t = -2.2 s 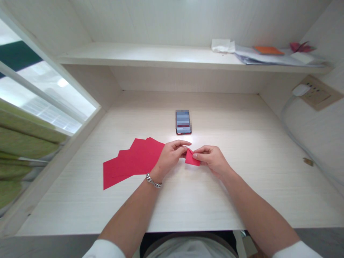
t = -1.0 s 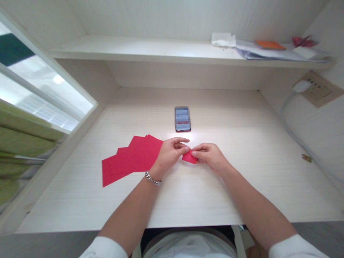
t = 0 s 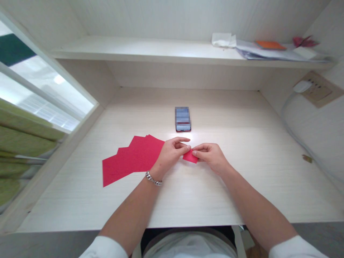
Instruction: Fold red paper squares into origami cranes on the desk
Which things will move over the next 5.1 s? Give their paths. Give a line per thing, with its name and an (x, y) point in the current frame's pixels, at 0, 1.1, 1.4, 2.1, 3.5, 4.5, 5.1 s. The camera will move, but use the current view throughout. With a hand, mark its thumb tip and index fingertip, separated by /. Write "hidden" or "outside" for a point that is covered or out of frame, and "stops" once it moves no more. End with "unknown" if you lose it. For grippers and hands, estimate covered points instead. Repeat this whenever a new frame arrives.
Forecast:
partly folded red origami paper: (190, 156) (190, 156) (189, 154) (188, 154) (190, 150) (194, 147) (193, 150)
right hand: (193, 154)/(192, 151) (193, 151)/(192, 155) (193, 153)/(194, 155) (193, 152)/(194, 156) (193, 151)/(195, 155) (197, 146)/(200, 148) (197, 148)/(198, 149)

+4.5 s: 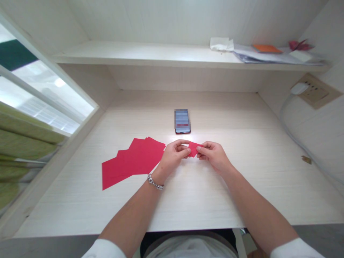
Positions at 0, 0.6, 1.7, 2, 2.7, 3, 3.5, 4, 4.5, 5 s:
partly folded red origami paper: (193, 149) (192, 152) (192, 155) stops
left hand: (193, 151)/(191, 144) (194, 152)/(193, 148) (193, 152)/(193, 153) (193, 152)/(193, 152) (192, 152)/(192, 151) (193, 152)/(193, 152) (194, 153)/(194, 155) (195, 155)/(196, 154) (191, 150)/(194, 146) (194, 151)/(194, 147)

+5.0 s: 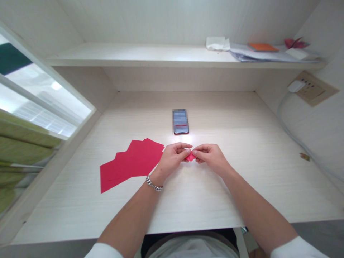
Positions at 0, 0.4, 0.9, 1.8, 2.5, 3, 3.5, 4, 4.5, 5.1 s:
left hand: (193, 151)/(193, 148) (191, 150)/(193, 146) (191, 148)/(193, 145) (192, 151)/(192, 144) (193, 151)/(189, 145) (191, 149)/(186, 143) (191, 150)/(186, 143) (193, 152)/(191, 147) (192, 149)/(191, 150) (191, 152)/(190, 154)
right hand: (193, 152)/(192, 152) (193, 153)/(192, 153) (193, 153)/(193, 153) (193, 153)/(192, 153) (194, 151)/(195, 152) (199, 145)/(197, 150) (197, 148)/(197, 153) (196, 153)/(196, 158) (196, 151)/(196, 155) (200, 156)/(197, 158)

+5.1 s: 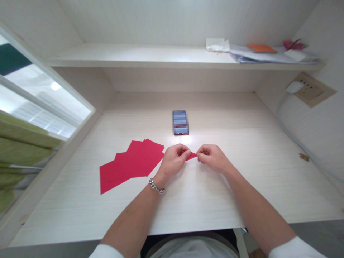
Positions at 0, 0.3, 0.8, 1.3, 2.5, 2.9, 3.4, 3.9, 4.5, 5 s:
partly folded red origami paper: (192, 156) (191, 155) (191, 155) (196, 163) (191, 145) (192, 144) (191, 149) (193, 153) (194, 156) (191, 152)
left hand: (191, 152)/(190, 154) (190, 151)/(189, 153) (190, 150)/(190, 153) (186, 163)/(190, 167) (189, 147)/(190, 144) (191, 148)/(191, 147) (191, 148)/(192, 149) (192, 150)/(192, 153) (194, 152)/(194, 155) (190, 146)/(189, 147)
right hand: (200, 157)/(197, 159) (200, 156)/(197, 157) (196, 153)/(196, 155) (204, 158)/(204, 161) (192, 152)/(192, 140) (196, 146)/(194, 144) (192, 150)/(192, 152) stops

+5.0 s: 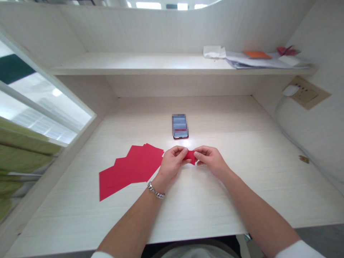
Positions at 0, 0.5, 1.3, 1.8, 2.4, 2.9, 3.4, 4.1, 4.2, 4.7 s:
left hand: (190, 150)/(189, 151) (190, 150)/(188, 152) (190, 151)/(189, 153) (190, 153)/(190, 152) (191, 153)/(190, 152) (196, 160)/(189, 147) (189, 153)/(190, 150) (188, 156)/(189, 146) stops

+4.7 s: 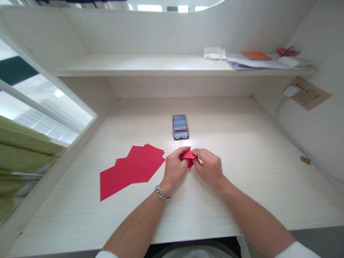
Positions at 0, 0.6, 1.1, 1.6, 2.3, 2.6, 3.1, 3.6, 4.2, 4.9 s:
left hand: (188, 157)/(192, 148) (188, 152)/(189, 148) (189, 153)/(190, 149) (190, 156)/(191, 148) (191, 157)/(191, 149) (194, 157)/(192, 148) (194, 156)/(192, 146) (195, 159)/(193, 148) (194, 158)/(196, 157) (194, 164)/(197, 167)

